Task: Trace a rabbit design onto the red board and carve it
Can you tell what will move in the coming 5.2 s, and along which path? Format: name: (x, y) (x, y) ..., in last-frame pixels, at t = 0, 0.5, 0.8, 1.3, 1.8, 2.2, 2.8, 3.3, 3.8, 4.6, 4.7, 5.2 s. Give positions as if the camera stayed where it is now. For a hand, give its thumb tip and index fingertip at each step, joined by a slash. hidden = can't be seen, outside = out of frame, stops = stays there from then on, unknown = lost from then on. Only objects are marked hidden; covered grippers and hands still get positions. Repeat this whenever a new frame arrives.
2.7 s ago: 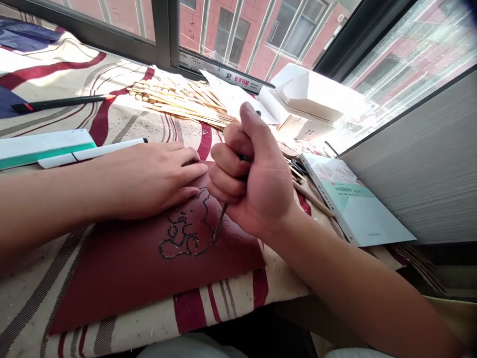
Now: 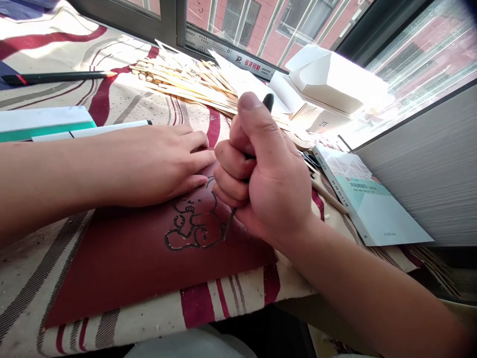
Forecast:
thin metal tool with black handle: (246, 174) (393, 114) (321, 196) (310, 261) (307, 253) (303, 253) (303, 248) (303, 248) (302, 248) (302, 249) (303, 250) (308, 249)

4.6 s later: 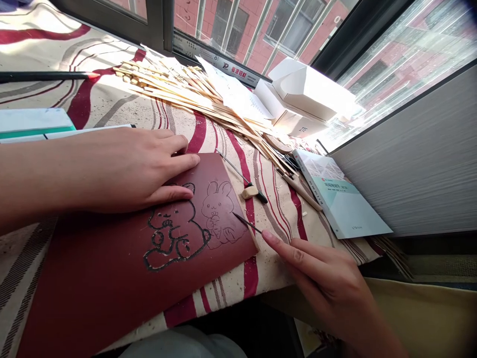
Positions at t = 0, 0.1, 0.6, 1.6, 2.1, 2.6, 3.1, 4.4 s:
left hand: (192, 187)/(194, 167) (193, 188)/(194, 168) (192, 188)/(192, 168) (193, 188)/(193, 166) (193, 187)/(193, 167) (193, 190)/(194, 167) (191, 188)/(194, 167) (205, 198)/(220, 185)
right hand: (294, 255)/(260, 233) (295, 254)/(262, 233) (299, 251)/(264, 231) (298, 254)/(263, 233) (299, 254)/(263, 232) (299, 251)/(264, 231) (299, 245)/(265, 229) (297, 241)/(264, 223)

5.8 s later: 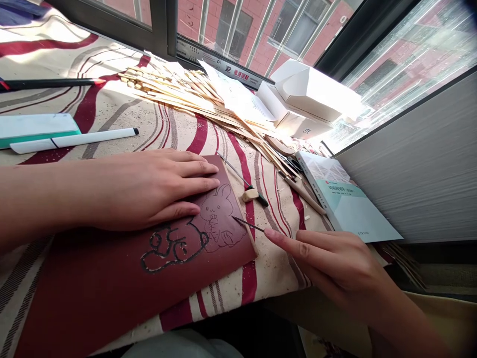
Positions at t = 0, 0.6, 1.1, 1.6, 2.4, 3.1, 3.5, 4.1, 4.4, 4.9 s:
thin metal tool with black handle: (282, 240) (288, 245) (287, 244) (296, 209) (289, 214) (289, 214) (289, 214) (289, 214) (289, 214) hidden
wooden-handled carving knife: (306, 196) (306, 196) (306, 196) (306, 196) (298, 193) (345, 204) (360, 111) (229, 155) (250, 162) (241, 158)
left hand: (205, 207)/(221, 187) (203, 208)/(221, 186) (204, 208)/(222, 185) (199, 207)/(219, 189) (199, 208)/(219, 188) (199, 207)/(218, 184) (199, 204)/(218, 185) (191, 169)/(175, 159) (186, 167)/(176, 161) unknown
right hand: (297, 248)/(264, 231) (298, 251)/(265, 234) (299, 249)/(264, 231) (292, 217)/(287, 189) (296, 177)/(291, 174) (331, 181)/(322, 180) unknown

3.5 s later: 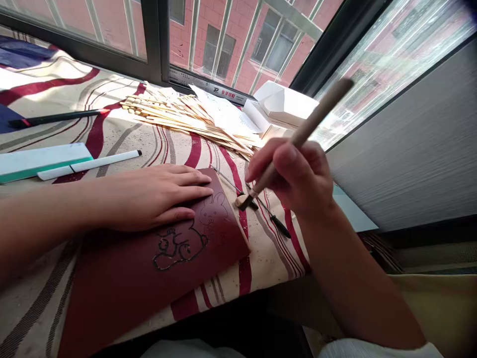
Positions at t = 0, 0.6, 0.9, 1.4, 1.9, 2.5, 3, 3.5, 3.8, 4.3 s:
dark red board with rabbit drawings: (154, 249) (154, 249) (154, 249) (160, 245) (158, 225) (149, 240) stops
wooden-handled carving knife: (297, 141) (219, 170) (239, 173) (231, 170) (237, 162) (226, 162) (225, 161) (219, 171) (219, 172) (191, 181)
left hand: (198, 212)/(213, 194) (189, 182)/(174, 174) (185, 181)/(175, 175) unknown
right hand: (274, 141)/(253, 181) (197, 161)/(215, 178) (223, 177)/(237, 184) (222, 175)/(231, 183) (223, 165)/(228, 170) (203, 134)/(209, 134) (207, 129)/(220, 148) (213, 112)/(216, 155) (208, 114)/(221, 160) (160, 165)/(206, 187)

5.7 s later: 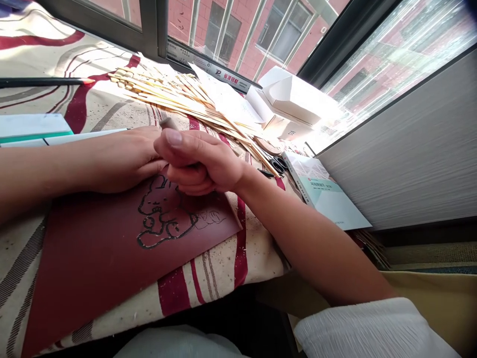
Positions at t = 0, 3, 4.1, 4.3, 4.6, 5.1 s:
dark red board with rabbit drawings: (133, 234) (133, 234) (133, 234) (133, 234) (133, 234) (152, 200)
wooden-handled carving knife: (183, 152) (197, 165) (208, 153) (207, 129) (174, 72) (78, 39)
left hand: (173, 159)/(173, 170) (173, 164)/(182, 165) (206, 155)/(205, 150) (229, 129)/(200, 131) (173, 4)/(125, 34) unknown
right hand: (151, 126)/(182, 159) (163, 157)/(218, 172) (199, 151)/(212, 161) (197, 126)/(204, 141) (215, 137)/(206, 153) (131, 320)/(60, 342)

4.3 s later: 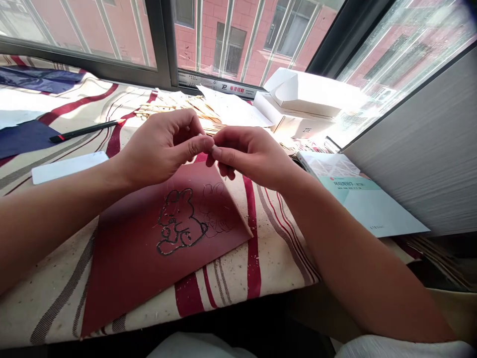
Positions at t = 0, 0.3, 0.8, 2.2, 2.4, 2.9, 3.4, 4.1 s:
dark red board with rabbit drawings: (162, 235) (162, 235) (167, 212) (178, 249) stops
wooden-handled carving knife: (207, 147) (175, 108) (109, 103) (133, 135) (139, 137) (136, 140) (154, 145) (156, 147)
left hand: (226, 145)/(203, 150) (164, 67)/(138, 90) outside/(106, 77) (147, 48)/(144, 118) (124, 39)/(136, 124) (144, 58)/(139, 128) (162, 86)/(157, 135) (165, 89)/(158, 131)
right hand: (196, 148)/(207, 158) (208, 158)/(204, 170) (152, 315)/(106, 327) (199, 167)/(186, 162) (190, 182)/(181, 177) (195, 185)/(182, 174) stops

